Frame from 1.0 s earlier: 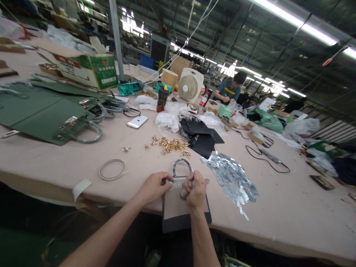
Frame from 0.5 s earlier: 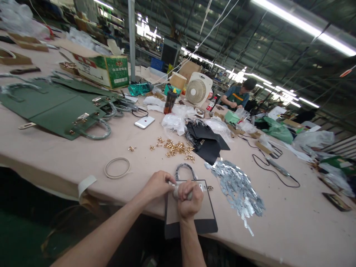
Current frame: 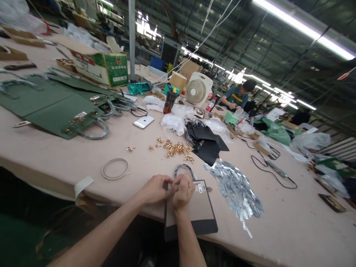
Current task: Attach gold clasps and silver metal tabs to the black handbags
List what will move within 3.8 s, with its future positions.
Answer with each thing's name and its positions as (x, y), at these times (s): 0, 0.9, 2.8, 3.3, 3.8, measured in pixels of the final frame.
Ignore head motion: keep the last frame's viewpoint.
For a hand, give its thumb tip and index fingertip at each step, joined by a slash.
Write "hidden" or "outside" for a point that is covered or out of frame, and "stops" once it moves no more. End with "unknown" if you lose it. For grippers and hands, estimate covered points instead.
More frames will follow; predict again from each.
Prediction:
strip of white tape with brown backing: (83, 185) (83, 185) (83, 185) (75, 191) (100, 196)
left hand: (170, 195)/(175, 190) (173, 200)/(175, 188) (162, 196)/(166, 186) (59, 194)/(63, 191) (99, 199)/(99, 203)
right hand: (184, 177)/(176, 188) (189, 172)/(182, 184) unknown

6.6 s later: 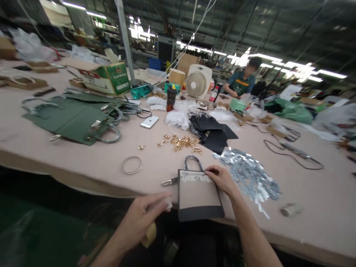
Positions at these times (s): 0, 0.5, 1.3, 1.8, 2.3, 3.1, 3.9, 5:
strip of white tape with brown backing: (167, 204) (166, 207) (169, 213) (171, 217) (166, 218) (165, 209) (179, 210) (179, 210)
left hand: (166, 205)/(169, 195) (162, 204)/(168, 180) (175, 218)/(177, 221) (172, 211)/(176, 211) (168, 212)/(175, 212) (168, 206)/(172, 203) (181, 206)/(182, 211) (180, 208)/(181, 210)
right hand: (205, 173)/(204, 172) (183, 202)/(177, 193) (177, 217)/(176, 216) (203, 180)/(201, 181) (198, 176)/(196, 177) (196, 177)/(194, 177) (199, 176)/(198, 175) (202, 175)/(202, 176)

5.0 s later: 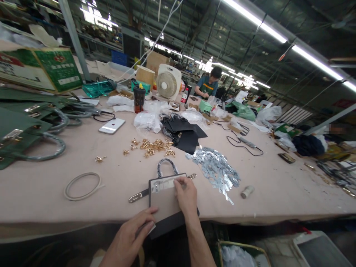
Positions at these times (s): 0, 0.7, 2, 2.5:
strip of white tape with brown backing: (150, 229) (137, 233) (141, 246) (142, 242)
left hand: (152, 224)/(154, 226) (136, 231)/(135, 197) (146, 234)/(147, 243) (146, 230)/(146, 239)
right hand: (176, 180)/(176, 181) (152, 226)/(147, 216) (159, 187)/(158, 189) (156, 187)/(154, 189)

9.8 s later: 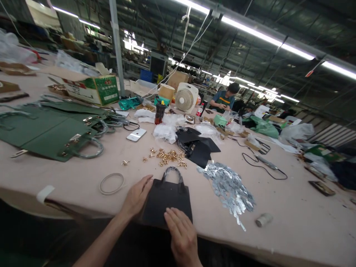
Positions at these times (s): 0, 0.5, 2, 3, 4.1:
black handbag panel with wrapped handle: (168, 203) (168, 214) (173, 210) stops
left hand: (151, 183)/(153, 177) (155, 202)/(160, 190) (117, 197)/(121, 187) (118, 188)/(124, 186) (146, 159)/(147, 157)
right hand: (179, 228)/(166, 214) (164, 243)/(162, 229) (125, 194)/(122, 189) (124, 204)/(121, 206) (179, 178)/(179, 178)

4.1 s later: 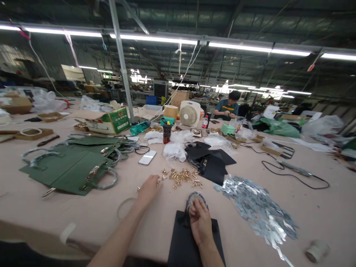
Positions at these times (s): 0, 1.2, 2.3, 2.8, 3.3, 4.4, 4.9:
black handbag panel with wrapped handle: (192, 241) (192, 241) (192, 241) (192, 241) (192, 241) (197, 249) (197, 245)
small gold clasp: (159, 179) (188, 209) (198, 218) (208, 235) (218, 259) (203, 224) (202, 223)
left hand: (159, 182)/(159, 180) (184, 215)/(189, 214) (196, 227)/(196, 212) (205, 239)/(210, 229) (217, 264)/(221, 256) (188, 229)/(179, 206) (191, 217)/(189, 211)
right hand: (196, 201)/(196, 202) (190, 206)/(189, 200) (203, 215)/(200, 215) (213, 240)/(212, 234) (225, 265)/(222, 264) (207, 233)/(205, 227) (206, 226)/(203, 220)

